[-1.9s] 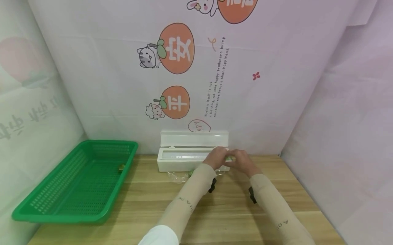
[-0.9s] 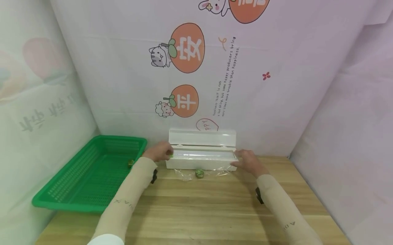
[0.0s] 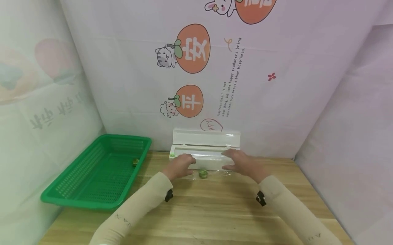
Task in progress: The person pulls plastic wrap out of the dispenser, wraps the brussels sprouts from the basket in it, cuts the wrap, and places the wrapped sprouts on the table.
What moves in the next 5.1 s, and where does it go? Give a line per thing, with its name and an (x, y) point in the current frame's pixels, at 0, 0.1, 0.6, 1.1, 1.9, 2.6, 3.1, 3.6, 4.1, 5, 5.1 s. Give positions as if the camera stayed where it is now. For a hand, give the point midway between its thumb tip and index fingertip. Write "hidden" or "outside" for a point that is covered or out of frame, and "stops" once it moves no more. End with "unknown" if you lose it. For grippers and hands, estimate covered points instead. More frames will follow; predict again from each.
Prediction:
brussels sprout: (203, 174) (203, 174) (203, 174) (203, 173) (204, 181) (203, 192) (204, 190) (205, 188) (205, 185) (204, 181) (205, 180)
piece of plastic wrap: (205, 174) (207, 175) (204, 173) (205, 172) (205, 178) (202, 194) (205, 193) (206, 190) (208, 187) (203, 181) (204, 181)
left hand: (198, 168) (200, 170) (203, 175) (204, 174) (207, 184) (207, 194) (208, 194) (208, 190) (206, 186) (206, 180) (206, 178)
right hand: (226, 161) (221, 166) (208, 175) (207, 174) (208, 184) (208, 196) (209, 190) (207, 192) (207, 189) (208, 184) (208, 184)

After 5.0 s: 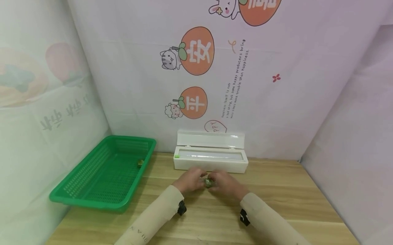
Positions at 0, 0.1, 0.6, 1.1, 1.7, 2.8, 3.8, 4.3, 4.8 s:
brussels sprout: (208, 182) (209, 182) (209, 178) (206, 186) (206, 184) (193, 173) (192, 171) (194, 165) (202, 164)
piece of plastic wrap: (208, 182) (208, 181) (209, 178) (206, 185) (211, 184) (205, 173) (203, 170) (202, 167) (207, 169)
left hand: (210, 181) (210, 179) (211, 179) (209, 188) (209, 187) (198, 176) (196, 173) (199, 167) (208, 167)
right hand: (212, 186) (212, 186) (211, 181) (212, 189) (220, 183) (228, 177) (226, 174) (223, 180) (214, 188)

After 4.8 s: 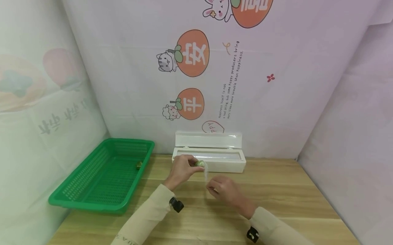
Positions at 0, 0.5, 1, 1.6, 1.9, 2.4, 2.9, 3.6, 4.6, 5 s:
brussels sprout: (200, 164) (208, 169) (203, 169) (205, 178) (205, 180) (207, 180) (212, 181) (213, 180) (212, 189) (208, 194)
piece of plastic wrap: (204, 168) (209, 170) (204, 170) (205, 178) (205, 180) (206, 180) (206, 184) (207, 183) (209, 188) (207, 194)
left hand: (206, 167) (213, 172) (208, 172) (210, 181) (210, 182) (205, 185) (202, 186) (201, 187) (205, 186) (213, 188)
right hand: (212, 188) (206, 186) (210, 180) (209, 180) (209, 181) (210, 182) (215, 182) (218, 182) (217, 191) (214, 195)

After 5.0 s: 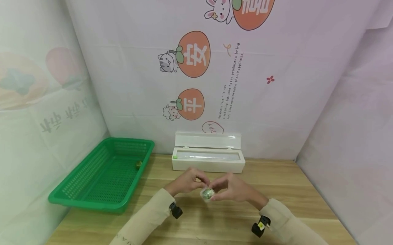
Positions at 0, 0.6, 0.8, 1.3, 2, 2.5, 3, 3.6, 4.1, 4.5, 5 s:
brussels sprout: (208, 194) (212, 178) (210, 180) (207, 180) (204, 181) (201, 175) (204, 174) (207, 172) (210, 174) (205, 169) (210, 172)
piece of plastic wrap: (207, 194) (210, 178) (209, 179) (208, 177) (207, 177) (204, 173) (205, 173) (207, 172) (210, 174) (205, 169) (210, 172)
left hand: (213, 187) (209, 184) (212, 182) (213, 180) (209, 182) (205, 175) (208, 173) (210, 173) (213, 175) (210, 170) (214, 175)
right hand: (213, 194) (217, 181) (215, 181) (212, 182) (216, 168) (216, 170) (215, 173) (217, 169) (219, 169) (217, 168) (215, 173)

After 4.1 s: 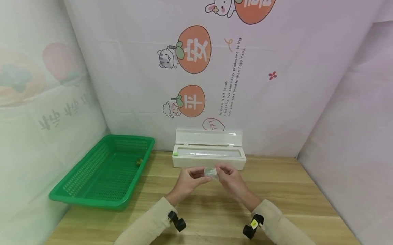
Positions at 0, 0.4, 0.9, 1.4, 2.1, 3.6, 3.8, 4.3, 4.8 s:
brussels sprout: (211, 172) (206, 167) (210, 170) (214, 177) (221, 180) (271, 198) (271, 200) (271, 202) (270, 204)
piece of plastic wrap: (211, 172) (206, 167) (210, 170) (214, 177) (221, 180) (271, 198) (271, 200) (271, 202) (270, 204)
left hand: (213, 173) (210, 168) (214, 173) (220, 177) (226, 182) (277, 201) (278, 202) (277, 204) (243, 186)
right hand: (220, 167) (217, 166) (216, 172) (219, 177) (226, 181) (277, 199) (277, 201) (278, 203) (274, 194)

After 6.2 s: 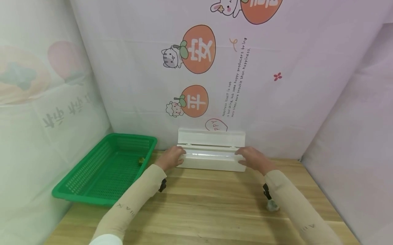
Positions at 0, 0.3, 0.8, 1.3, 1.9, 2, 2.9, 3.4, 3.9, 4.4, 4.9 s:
plastic wrap roll sheet: (211, 155) (211, 155) (211, 155) (211, 156) (211, 155) (211, 154) (212, 151) (212, 148) (213, 145) (213, 144) (214, 149)
left hand: (188, 158) (188, 160) (190, 158) (189, 156) (189, 154) (189, 153) (187, 150) (188, 147) (187, 144) (186, 143) (183, 150)
right hand: (241, 159) (241, 162) (241, 161) (242, 160) (241, 158) (241, 156) (244, 150) (245, 147) (249, 143) (253, 141) (258, 150)

